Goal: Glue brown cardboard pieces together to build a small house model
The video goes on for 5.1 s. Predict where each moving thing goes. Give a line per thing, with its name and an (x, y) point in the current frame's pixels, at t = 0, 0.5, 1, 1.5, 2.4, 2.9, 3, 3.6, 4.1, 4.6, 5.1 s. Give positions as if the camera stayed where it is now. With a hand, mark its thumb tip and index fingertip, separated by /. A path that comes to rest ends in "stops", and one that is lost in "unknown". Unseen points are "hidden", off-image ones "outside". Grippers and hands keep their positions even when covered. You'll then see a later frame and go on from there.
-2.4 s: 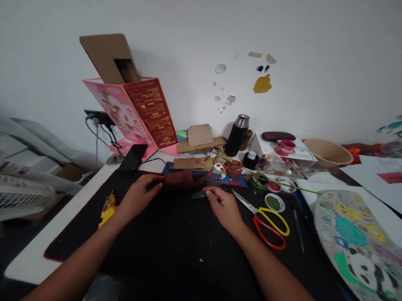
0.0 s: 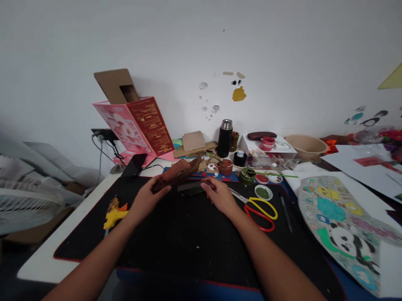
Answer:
brown cardboard house model: (178, 173) (190, 184) (195, 199) (192, 189) (190, 178) (193, 177) (193, 177) (193, 175) (193, 179) (190, 186) (190, 187)
left hand: (172, 185)/(166, 177) (187, 206)/(180, 187) (172, 173)/(181, 170) (175, 170)/(181, 169) (175, 174)/(175, 172) (176, 175)/(176, 175) (175, 175)/(175, 174) (175, 175)/(176, 172) (172, 173)/(174, 168) (180, 186)/(181, 184) (181, 187)/(183, 186)
right hand: (202, 184)/(200, 182) (200, 181)/(201, 191) (199, 186)/(202, 198) (203, 178)/(202, 189) (208, 175)/(207, 178) (212, 172)/(212, 181) (212, 172)/(212, 182) (212, 172)/(212, 182) (211, 172)/(212, 186) (207, 176)/(209, 191) (206, 177)/(208, 190)

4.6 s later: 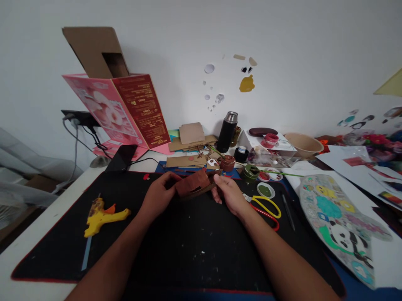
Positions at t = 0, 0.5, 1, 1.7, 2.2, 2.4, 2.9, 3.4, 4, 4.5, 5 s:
brown cardboard house model: (193, 185) (193, 186) (192, 186) (192, 187) (188, 187) (188, 186) (181, 183) (189, 186) stops
left hand: (180, 185)/(181, 182) (181, 185)/(183, 184) (180, 185)/(184, 185) (184, 192)/(187, 186) (178, 189)/(182, 186) (174, 187)/(179, 182) (161, 182)/(169, 175) (171, 183)/(179, 179) (172, 185)/(182, 181) (172, 186)/(180, 181) (170, 184)/(181, 181)
right hand: (214, 174)/(214, 190) (213, 175)/(212, 189) (213, 174)/(213, 189) (212, 175)/(211, 189) (209, 180)/(210, 191) (209, 179)/(207, 186) (217, 173)/(213, 175) (206, 181)/(203, 184) (205, 180)/(205, 189) (205, 180)/(203, 188) (205, 182)/(206, 191)

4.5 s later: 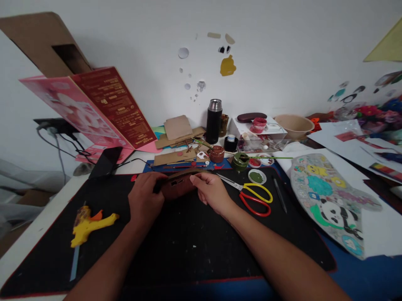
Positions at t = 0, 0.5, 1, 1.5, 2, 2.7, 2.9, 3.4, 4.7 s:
left hand: (158, 185)/(166, 179) (154, 184)/(165, 179) (155, 184)/(165, 180) (153, 185)/(164, 178) (162, 180)/(164, 171) (178, 189)/(181, 173) stops
right hand: (189, 175)/(190, 183) (189, 177)/(193, 185) (189, 178)/(194, 187) (189, 178)/(188, 183) (193, 173)/(194, 179) (186, 183)/(187, 185) (185, 185)/(188, 189) (184, 188)/(185, 189) (184, 190)/(187, 194)

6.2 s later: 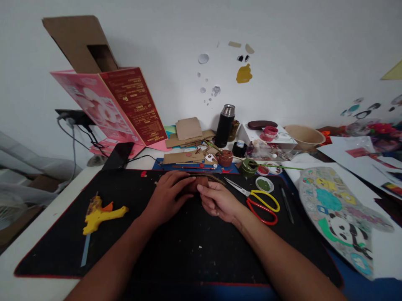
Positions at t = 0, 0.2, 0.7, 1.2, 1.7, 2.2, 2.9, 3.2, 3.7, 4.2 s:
brown cardboard house model: (193, 183) (193, 183) (190, 178) (187, 177) stops
left hand: (190, 191)/(195, 178) (189, 191)/(196, 178) (185, 188)/(187, 172) (184, 186)/(184, 170) (186, 190)/(189, 173) (189, 188)/(186, 171) (188, 187)/(185, 172) (189, 190)/(187, 175) (187, 185)/(185, 174) (190, 188)/(190, 169)
right hand: (197, 186)/(202, 192) (197, 186)/(203, 192) (197, 183)/(193, 183) (202, 178)/(198, 175) (201, 179)/(196, 182) (202, 178)/(196, 177) (209, 170)/(208, 167) (209, 170)/(203, 170) (210, 170)/(204, 169) (206, 174)/(200, 171)

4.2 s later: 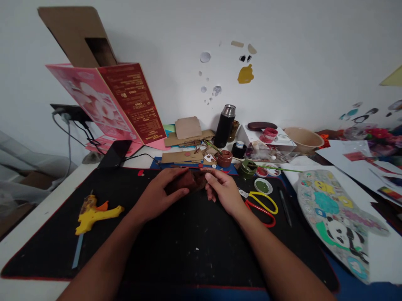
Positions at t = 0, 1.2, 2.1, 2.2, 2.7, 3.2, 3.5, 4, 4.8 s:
left hand: (188, 189)/(188, 169) (192, 183)/(193, 170) (193, 189)/(192, 171) (193, 189)/(192, 172) (193, 189)/(193, 171) (193, 189)/(193, 169) (193, 190)/(191, 169) (194, 189)/(194, 174) (196, 186)/(194, 176)
right hand: (205, 174)/(199, 171) (207, 173)/(200, 172) (205, 174)/(198, 173) (205, 174)/(198, 173) (205, 174)/(198, 172) (205, 174)/(198, 172) (205, 174)/(199, 173) (205, 173)/(199, 175) (206, 172)/(205, 180)

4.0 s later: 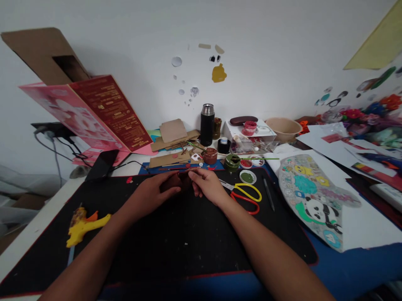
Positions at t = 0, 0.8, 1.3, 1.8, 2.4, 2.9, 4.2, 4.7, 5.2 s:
brown cardboard house model: (175, 182) (175, 182) (176, 183) (175, 184) (167, 190) stops
left hand: (179, 188)/(179, 174) (181, 185)/(180, 176) (181, 193)/(180, 175) (178, 195)/(179, 171) (157, 198)/(161, 182) (158, 189)/(164, 182) (166, 183)/(169, 182) stops

